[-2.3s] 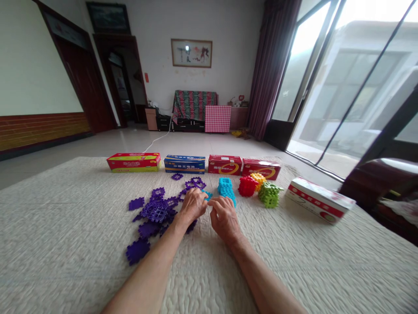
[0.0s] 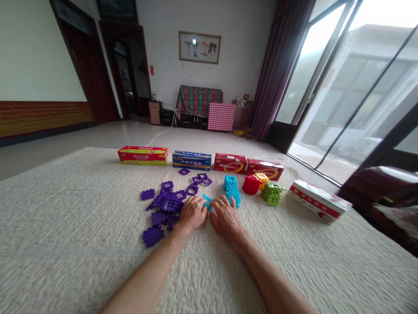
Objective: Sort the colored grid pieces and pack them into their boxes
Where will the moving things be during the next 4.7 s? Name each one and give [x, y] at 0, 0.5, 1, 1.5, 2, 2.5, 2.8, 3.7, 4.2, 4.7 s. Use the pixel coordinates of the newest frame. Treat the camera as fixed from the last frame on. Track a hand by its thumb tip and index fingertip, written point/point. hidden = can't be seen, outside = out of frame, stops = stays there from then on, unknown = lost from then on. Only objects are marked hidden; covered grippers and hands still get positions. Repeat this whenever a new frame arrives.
light blue grid piece: [207, 200] [207, 203] [208, 204] [209, 200] [208, 196] [212, 200] [215, 202] [237, 201] [237, 207] [237, 207]
light blue grid piece: [204, 207] [205, 208] hidden hidden hidden hidden hidden [201, 210] [196, 206] [199, 204]
left hand: [206, 206]/[208, 205] [203, 209]/[207, 207] [199, 208]/[207, 196] [201, 202]/[205, 192] [208, 203]/[210, 194] [205, 203]/[213, 201] [208, 205]/[215, 203] [195, 198]/[202, 196] [190, 203]/[197, 198] [194, 206]/[200, 199]
right hand: [213, 212]/[209, 206] [211, 213]/[211, 208] [212, 212]/[211, 200] [212, 210]/[211, 196] [213, 210]/[209, 193] [215, 203]/[213, 196] [217, 202]/[214, 198] [238, 202]/[235, 194] [203, 211]/[201, 206] [203, 211]/[201, 207]

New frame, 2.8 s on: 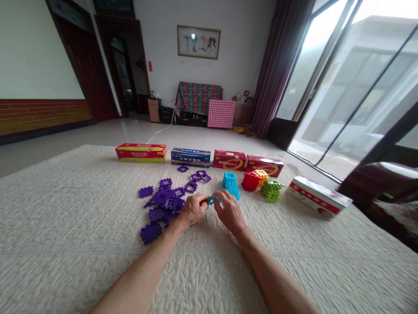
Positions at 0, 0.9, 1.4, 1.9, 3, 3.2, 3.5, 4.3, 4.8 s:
light blue grid piece: [214, 199] [236, 198] [235, 204] [235, 204] [235, 204] hidden hidden hidden hidden
light blue grid piece: hidden [200, 206] [195, 202] [197, 201] [211, 207] [230, 204] [233, 204] [239, 203] [236, 205]
left hand: [206, 202]/[214, 200] [193, 195]/[201, 193] [188, 200]/[196, 195] [192, 203]/[198, 196] [202, 206]/[210, 198] [201, 206]/[210, 199] [201, 206]/[210, 201] [201, 206]/[210, 202] [187, 192]/[195, 188]
right hand: [216, 199]/[213, 195] [236, 199]/[234, 191] [202, 207]/[199, 203] [201, 208]/[199, 204] [219, 209]/[216, 207] [237, 207]/[232, 204] [241, 205]/[236, 202] [239, 204]/[237, 198] [217, 216]/[209, 209]

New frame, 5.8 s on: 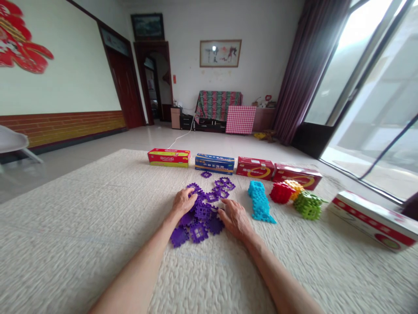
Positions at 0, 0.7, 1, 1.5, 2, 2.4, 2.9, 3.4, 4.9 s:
pile of purple grid pieces: [201, 213] [204, 213] [203, 216] [202, 224] [202, 224] [202, 224] [202, 224] [201, 219] [206, 218]
left hand: [195, 194]/[195, 190] [199, 188]/[199, 184] [206, 190]/[206, 188] [206, 185]/[208, 184] [211, 179]/[211, 182] [230, 182]/[230, 179] [228, 184]/[228, 178] [221, 187]/[224, 183] [192, 205]/[193, 192]
right hand: [221, 210]/[221, 202] [224, 206]/[226, 195] [221, 207]/[224, 196] [230, 200]/[229, 194] [232, 199]/[230, 194] [233, 199]/[231, 194] [233, 199]/[230, 194] [235, 198]/[232, 194] [228, 206]/[225, 200]

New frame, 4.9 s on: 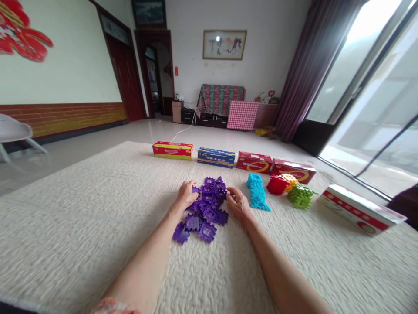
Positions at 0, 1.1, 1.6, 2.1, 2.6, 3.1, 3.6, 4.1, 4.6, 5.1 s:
pile of purple grid pieces: [208, 205] [210, 208] [208, 207] [207, 209] [209, 204] [210, 197] [210, 189] [214, 188] stops
left hand: [195, 193]/[196, 182] [220, 205]/[224, 197] [209, 204]/[209, 192] [192, 241]/[190, 204] [199, 228]/[199, 205] [196, 209]/[201, 205] [203, 187]/[207, 182] [195, 187]/[196, 182] [193, 192]/[199, 190] [192, 203]/[199, 200]
right hand: [228, 195]/[225, 190] [238, 217]/[232, 208] [233, 219]/[230, 209] [214, 243]/[217, 209] [211, 234]/[216, 207] [215, 220]/[210, 204] [218, 195]/[213, 186] [197, 217]/[195, 203] [190, 222]/[190, 205] [199, 220]/[196, 203]

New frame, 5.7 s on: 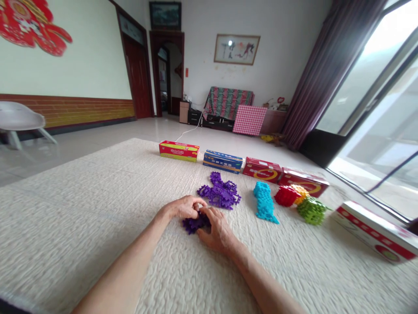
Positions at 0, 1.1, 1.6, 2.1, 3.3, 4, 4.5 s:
small bunch of purple grid pieces: [195, 223] [202, 217] [221, 203] [229, 182] [222, 190] hidden hidden
purple grid piece: hidden hidden hidden hidden hidden [222, 164] [229, 171]
left hand: [195, 216]/[208, 209] [205, 207]/[213, 199] [211, 175]/[213, 172] [217, 180]/[220, 176] [215, 174]/[217, 175] stops
right hand: [202, 231]/[199, 211] [204, 225]/[204, 197] [222, 208]/[226, 186] [228, 184]/[231, 174] [219, 189]/[221, 180] [227, 179]/[224, 178] [235, 179]/[232, 178]

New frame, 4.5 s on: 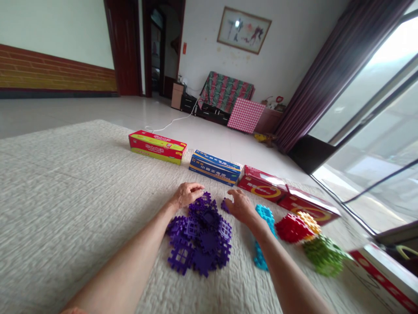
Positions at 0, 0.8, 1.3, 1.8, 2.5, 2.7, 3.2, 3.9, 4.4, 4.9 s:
purple grid piece: hidden [218, 203] [227, 206] [226, 203] [225, 203] [230, 203] [234, 208] stops
purple window grid piece: [225, 229] [225, 229] [225, 229] [225, 229] [225, 229] [225, 229] [225, 229] [230, 233] [229, 239] [230, 237]
right hand: [229, 199]/[226, 196] [219, 207]/[216, 205] [227, 205]/[228, 202] [226, 208]/[228, 200] [226, 210]/[222, 197] [231, 212]/[224, 197] [232, 224]/[226, 214] [237, 238]/[233, 231] [237, 249]/[230, 234] [240, 248]/[229, 235]

